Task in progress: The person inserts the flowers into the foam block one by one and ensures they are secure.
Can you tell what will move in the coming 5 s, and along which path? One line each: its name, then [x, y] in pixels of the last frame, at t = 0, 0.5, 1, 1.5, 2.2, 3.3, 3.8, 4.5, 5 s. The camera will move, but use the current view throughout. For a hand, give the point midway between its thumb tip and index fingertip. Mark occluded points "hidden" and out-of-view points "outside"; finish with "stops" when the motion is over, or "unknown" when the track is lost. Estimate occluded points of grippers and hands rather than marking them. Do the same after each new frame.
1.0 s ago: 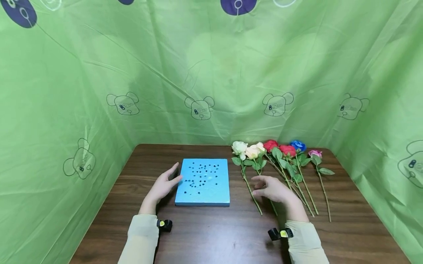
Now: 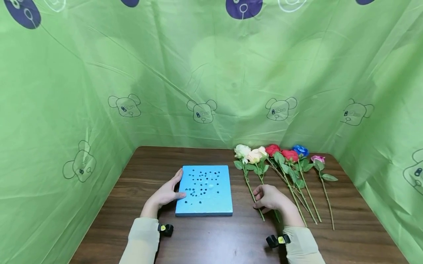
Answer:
white rose: [245, 172] [244, 172] [229, 163] [204, 149] [201, 127] [192, 132] [194, 131] [196, 132] [199, 131]
right hand: [254, 204] [255, 204] [245, 193] [223, 183] [195, 163] [192, 162] stops

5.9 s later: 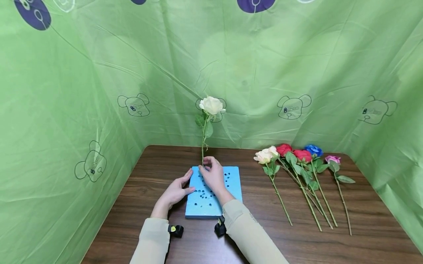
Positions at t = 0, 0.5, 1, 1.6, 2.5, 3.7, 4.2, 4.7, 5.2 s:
right hand: [200, 163] [200, 162] [204, 161] [228, 171] [279, 189] [279, 201] stops

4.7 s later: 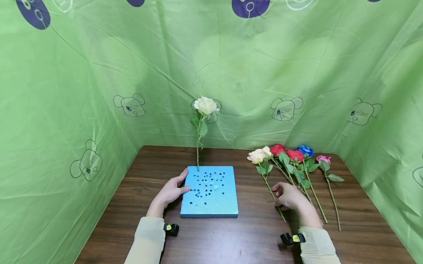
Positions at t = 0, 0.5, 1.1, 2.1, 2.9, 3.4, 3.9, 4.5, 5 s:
peach rose: [264, 176] [265, 176] [263, 171] [251, 148] [240, 141] [237, 138] [228, 139] [224, 141] [218, 143]
right hand: [274, 200] [274, 201] [272, 197] [253, 180] [227, 170] [221, 162] [214, 160] [212, 161] [207, 163]

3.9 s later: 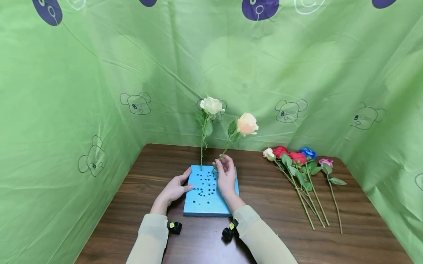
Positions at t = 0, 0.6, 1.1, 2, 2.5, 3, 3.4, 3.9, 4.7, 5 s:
peach rose: [232, 139] [229, 141] [222, 143] [215, 146] [225, 141] [219, 139] stops
right hand: [218, 159] [215, 161] [211, 163] [209, 167] [209, 164] [207, 165] [207, 164] [209, 163] [220, 162] [243, 171]

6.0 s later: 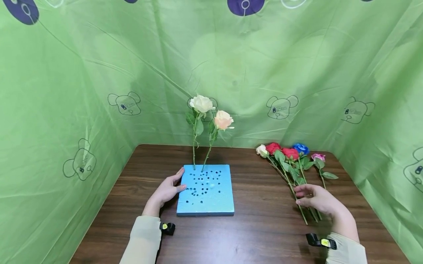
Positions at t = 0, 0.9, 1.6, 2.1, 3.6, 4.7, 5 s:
red rose: [284, 170] [284, 170] [283, 170] [282, 169] [280, 150] [257, 141] [254, 137]
right hand: [297, 198] [297, 200] [293, 202] [294, 200] [291, 190] [256, 184] [245, 179]

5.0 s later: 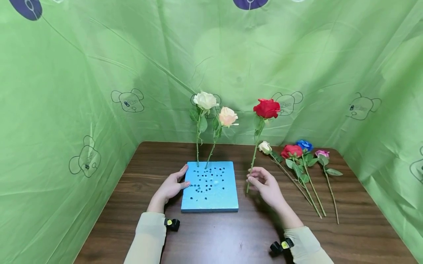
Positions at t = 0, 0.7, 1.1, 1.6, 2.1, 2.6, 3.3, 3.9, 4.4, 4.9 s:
red rose: [258, 134] [249, 131] [241, 133] [235, 142] [233, 142] [230, 134] [223, 133] [230, 133] stops
right hand: [249, 176] [228, 167] [220, 164] [218, 167] [215, 169] stops

